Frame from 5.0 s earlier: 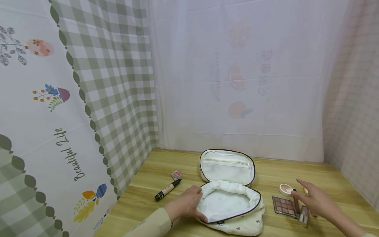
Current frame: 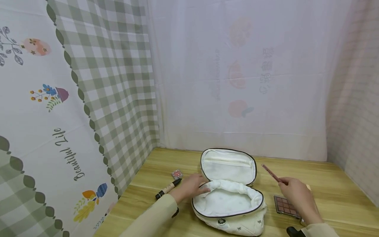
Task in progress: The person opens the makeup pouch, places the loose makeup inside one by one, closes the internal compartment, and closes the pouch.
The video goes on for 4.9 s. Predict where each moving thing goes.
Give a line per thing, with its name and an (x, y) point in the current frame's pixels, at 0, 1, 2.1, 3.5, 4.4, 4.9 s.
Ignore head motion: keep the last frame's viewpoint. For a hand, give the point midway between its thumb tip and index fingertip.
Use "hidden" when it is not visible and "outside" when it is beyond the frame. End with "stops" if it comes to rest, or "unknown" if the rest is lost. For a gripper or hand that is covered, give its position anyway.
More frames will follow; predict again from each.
slim rose-brown makeup pencil: (273, 175) (246, 179) (245, 181) (245, 178) (243, 177) (240, 169)
left hand: (213, 188) (205, 159) (210, 153) (215, 156) stops
right hand: (285, 183) (257, 186) (257, 189) (258, 185) (256, 181) (252, 171)

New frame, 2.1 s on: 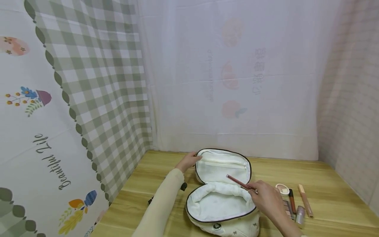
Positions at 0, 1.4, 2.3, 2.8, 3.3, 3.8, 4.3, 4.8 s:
slim rose-brown makeup pencil: (240, 183) (240, 180) (238, 179) (234, 171) (232, 170) (229, 181) (228, 184) (228, 184)
right hand: (252, 191) (253, 187) (251, 183) (247, 173) (245, 171) (244, 177) stops

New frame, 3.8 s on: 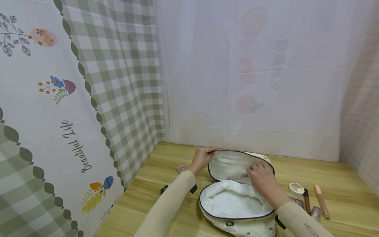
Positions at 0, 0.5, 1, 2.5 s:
right hand: (256, 174) (257, 175) (255, 175) (310, 184)

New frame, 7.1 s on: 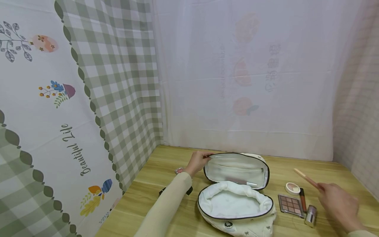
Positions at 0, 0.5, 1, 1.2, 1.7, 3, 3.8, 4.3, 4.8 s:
tan concealer stick with beige cap: (308, 179) (286, 173) (270, 171) (263, 171) (246, 169) (239, 175) (236, 179) stops
right hand: (327, 190) (304, 182) (286, 178) (279, 177) (260, 173) (251, 174) (252, 172) (275, 170) (310, 175)

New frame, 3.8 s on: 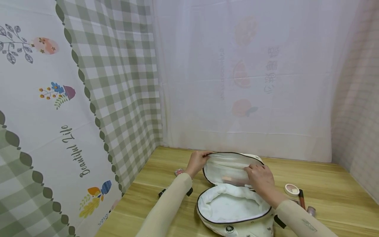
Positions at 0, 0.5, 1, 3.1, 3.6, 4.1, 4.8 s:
red-brown lip gloss with black cap: (302, 201) (302, 201) (302, 201) hidden hidden (303, 192) (298, 182)
right hand: (252, 173) (274, 172) (309, 176) unknown

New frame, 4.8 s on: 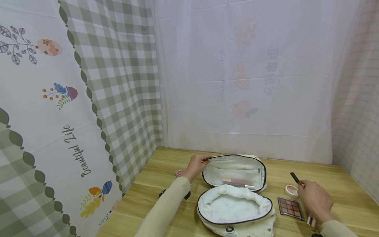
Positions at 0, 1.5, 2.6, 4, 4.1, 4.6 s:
red-brown lip gloss with black cap: (298, 182) (263, 177) (239, 168) (231, 182) stops
right hand: (307, 186) (271, 179) (246, 170) (268, 166) (269, 166) (267, 171)

